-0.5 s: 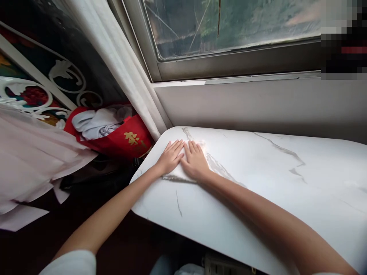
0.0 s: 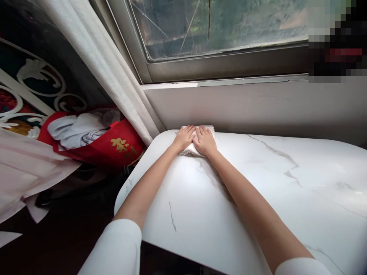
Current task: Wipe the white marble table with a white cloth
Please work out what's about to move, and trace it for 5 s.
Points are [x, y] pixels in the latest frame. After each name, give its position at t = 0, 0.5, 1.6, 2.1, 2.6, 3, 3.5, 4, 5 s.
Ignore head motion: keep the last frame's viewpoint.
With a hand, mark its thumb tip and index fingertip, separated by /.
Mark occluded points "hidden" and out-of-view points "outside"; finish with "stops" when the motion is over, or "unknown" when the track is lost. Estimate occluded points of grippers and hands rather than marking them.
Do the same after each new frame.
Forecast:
white wiping cloth: [196, 141] [204, 218] [227, 147] [275, 255] [251, 167] [254, 148] [320, 251] [310, 201] outside
left hand: [194, 135]/[196, 128] [202, 205]/[205, 182] [226, 141]/[226, 133] [272, 235]/[274, 206] [250, 160]/[249, 148] [253, 142]/[252, 133] [328, 244]/[312, 205] [314, 191]/[303, 169] outside
right hand: [195, 137]/[197, 128] [205, 218]/[200, 187] [230, 144]/[227, 134] [273, 249]/[277, 217] [253, 161]/[249, 148] [259, 143]/[255, 133] [323, 243]/[315, 210] [315, 189]/[299, 169] outside

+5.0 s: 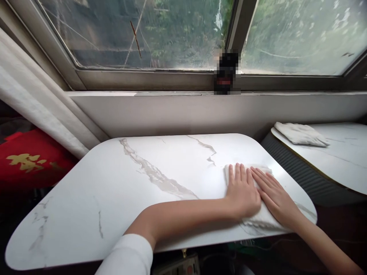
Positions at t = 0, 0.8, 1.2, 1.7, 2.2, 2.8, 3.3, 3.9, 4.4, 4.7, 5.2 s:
white wiping cloth: [258, 196] [248, 147] [258, 157] [270, 211] [230, 152] [227, 151] [218, 225] [195, 147] [194, 148] [186, 194] [165, 182]
left hand: [259, 188]/[249, 169] [247, 141]/[242, 134] [258, 152]/[252, 142] [274, 206]/[265, 182] [228, 146]/[226, 137] [226, 145]/[224, 137] [223, 218]/[221, 190] [192, 140]/[192, 135] [191, 140]/[191, 135] [184, 181]/[186, 167] [161, 174]/[163, 160]
right hand: [259, 189]/[250, 170] [249, 142]/[242, 135] [260, 152]/[252, 143] [274, 208]/[266, 185] [231, 146]/[225, 139] [228, 146]/[224, 138] [221, 222]/[217, 194] [194, 144]/[193, 136] [194, 145]/[191, 137] [186, 188]/[183, 168] [165, 174]/[162, 160]

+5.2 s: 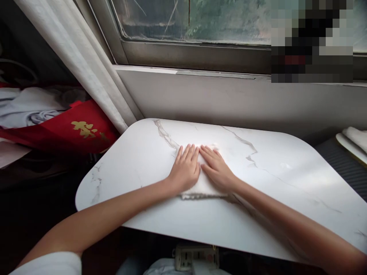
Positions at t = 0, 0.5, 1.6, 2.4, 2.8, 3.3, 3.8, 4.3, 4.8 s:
white wiping cloth: [201, 172] [200, 131] [172, 163] [165, 146] [117, 193] [138, 144] [149, 130] [125, 177] [146, 158]
left hand: [198, 163]/[199, 149] [198, 123]/[201, 118] [168, 154]/[171, 143] [163, 139]/[166, 130] [115, 183]/[124, 163] [137, 138]/[141, 130] [147, 126]/[151, 118] [125, 168]/[133, 152] [145, 151]/[147, 140]
right hand: [202, 164]/[198, 148] [200, 125]/[202, 118] [170, 153]/[172, 142] [164, 140]/[167, 129] [109, 191]/[119, 166] [135, 140]/[139, 129] [146, 126]/[150, 118] [120, 176]/[128, 154] [145, 151]/[147, 138]

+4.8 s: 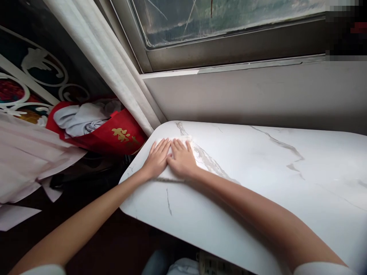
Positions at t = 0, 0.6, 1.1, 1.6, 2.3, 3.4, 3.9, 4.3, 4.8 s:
white wiping cloth: [170, 161] [194, 131] [199, 192] [217, 184] [228, 139] [268, 152] [278, 153] [334, 242] [317, 180]
left hand: [170, 154]/[171, 143] [193, 126]/[195, 119] [197, 184]/[200, 164] [217, 173]/[220, 157] [229, 134]/[229, 125] [267, 143]/[262, 130] [277, 144]/[273, 131] [348, 233]/[326, 193] [325, 173]/[317, 153]
right hand: [169, 154]/[171, 142] [195, 127]/[196, 119] [197, 191]/[196, 167] [219, 179]/[215, 156] [231, 135]/[231, 124] [273, 143]/[264, 133] [283, 146]/[275, 134] [348, 236]/[329, 199] [326, 170]/[313, 153]

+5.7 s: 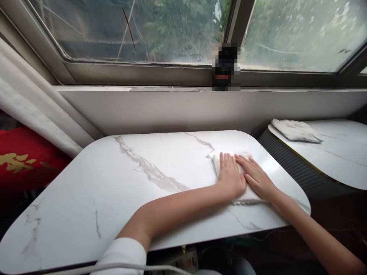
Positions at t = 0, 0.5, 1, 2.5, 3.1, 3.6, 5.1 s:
white wiping cloth: [240, 179] [261, 183] [241, 142] [219, 149] [217, 153] [202, 218] [165, 219]
left hand: [243, 174]/[234, 158] [264, 177]/[254, 160] [242, 138]/[236, 130] [217, 139]/[217, 134] [214, 145]/[214, 138] [202, 218]/[206, 190] [163, 204]/[170, 183]
right hand: [243, 173]/[233, 158] [265, 175]/[253, 160] [244, 138]/[236, 130] [219, 143]/[217, 135] [216, 149]/[213, 139] [202, 222]/[195, 193] [164, 222]/[164, 187]

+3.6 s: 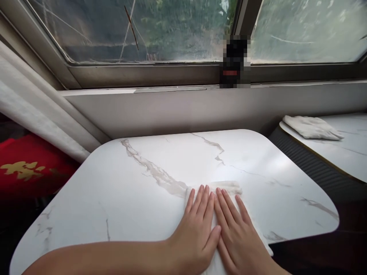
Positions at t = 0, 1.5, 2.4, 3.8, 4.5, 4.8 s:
white wiping cloth: [219, 228] [179, 228] [167, 145] [137, 157] [104, 169] [77, 231]
left hand: [219, 228]/[221, 197] [176, 212]/[181, 188] [165, 138]/[166, 131] [133, 148]/[137, 140] [100, 160]/[108, 151] [74, 222]/[82, 196]
right hand: [218, 231]/[210, 200] [178, 231]/[176, 193] [165, 141]/[165, 131] [133, 150]/[136, 140] [98, 165]/[106, 150] [68, 231]/[79, 199]

